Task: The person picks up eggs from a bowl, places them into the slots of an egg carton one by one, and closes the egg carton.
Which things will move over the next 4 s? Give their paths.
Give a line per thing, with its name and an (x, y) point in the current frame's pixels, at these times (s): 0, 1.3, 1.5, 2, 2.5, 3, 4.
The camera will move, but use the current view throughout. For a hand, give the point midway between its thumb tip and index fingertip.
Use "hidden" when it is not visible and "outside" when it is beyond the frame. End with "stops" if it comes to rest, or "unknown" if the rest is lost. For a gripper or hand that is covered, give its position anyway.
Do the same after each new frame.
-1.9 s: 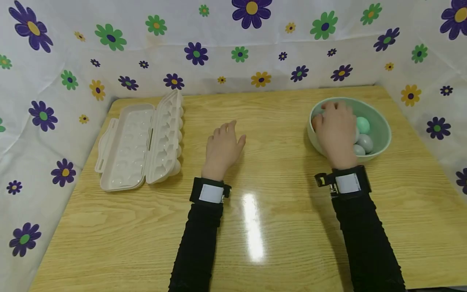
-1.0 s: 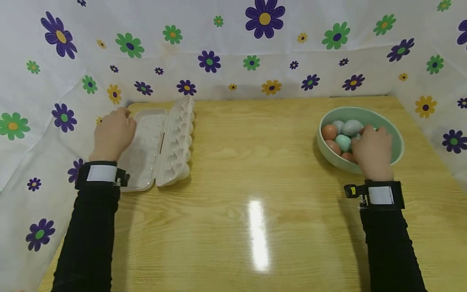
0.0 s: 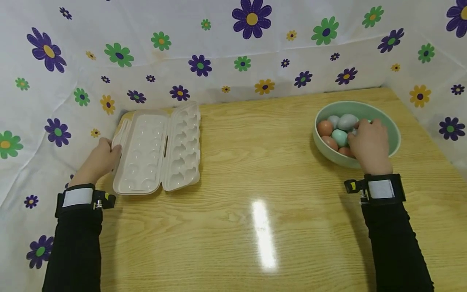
white plastic egg carton: (162, 151) (200, 157) (207, 158) (223, 160) (236, 162) stops
left hand: (116, 146) (154, 132) (160, 134) (177, 136) (190, 138) (193, 139) (195, 139)

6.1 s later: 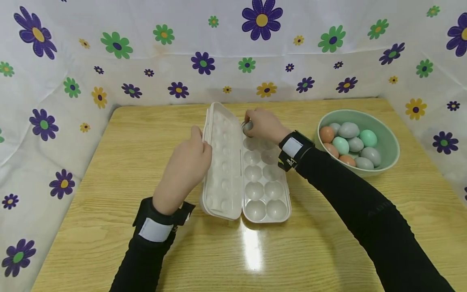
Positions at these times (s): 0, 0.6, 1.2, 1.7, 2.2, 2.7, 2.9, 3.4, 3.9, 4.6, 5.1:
gray egg: (349, 130) (349, 130) (349, 130) (349, 130) (349, 130) (346, 129) (347, 128) (347, 126) (348, 130) (350, 127) (347, 120)
right hand: (239, 128) (238, 129) (241, 128) (278, 120) (325, 127) (329, 131) (329, 130) (330, 129) (330, 132) (331, 131) (329, 123)

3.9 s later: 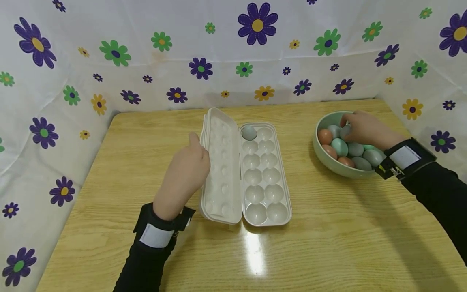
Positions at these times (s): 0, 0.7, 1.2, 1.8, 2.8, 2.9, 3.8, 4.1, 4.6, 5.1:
gray egg: (346, 131) (347, 128) (344, 122) (322, 114) (264, 127) (261, 128) (261, 131) stops
right hand: (328, 133) (329, 132) (326, 125) (306, 117) (253, 131) (251, 131) (252, 134) (251, 134) (251, 133) (255, 133)

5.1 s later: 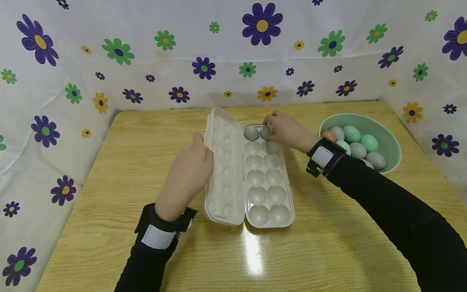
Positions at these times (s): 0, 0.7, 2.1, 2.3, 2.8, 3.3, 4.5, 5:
gray egg: (358, 150) (358, 150) (358, 150) (359, 151) (357, 148) (357, 145) (358, 140) (346, 129)
right hand: (258, 133) (270, 130) (338, 141) (337, 143) (337, 145) (337, 145) (339, 140) (328, 129)

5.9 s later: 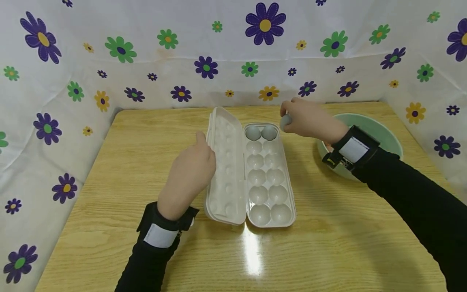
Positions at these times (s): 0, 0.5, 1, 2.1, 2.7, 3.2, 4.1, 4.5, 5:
gray egg: (285, 122) (256, 135) (251, 145) stops
right hand: (273, 124) (247, 138) (241, 145) (241, 146) (242, 145) (265, 135) (315, 136) (312, 137) (313, 139)

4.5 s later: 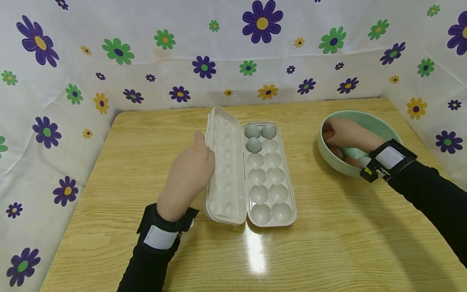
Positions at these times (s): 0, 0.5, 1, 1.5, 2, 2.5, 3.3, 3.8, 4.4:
brown egg: (329, 135) (330, 135) (332, 129) (321, 111) (286, 121) (267, 139) (268, 142) stops
right hand: (312, 135) (313, 137) (316, 129) (306, 114) (273, 123) (256, 140) stops

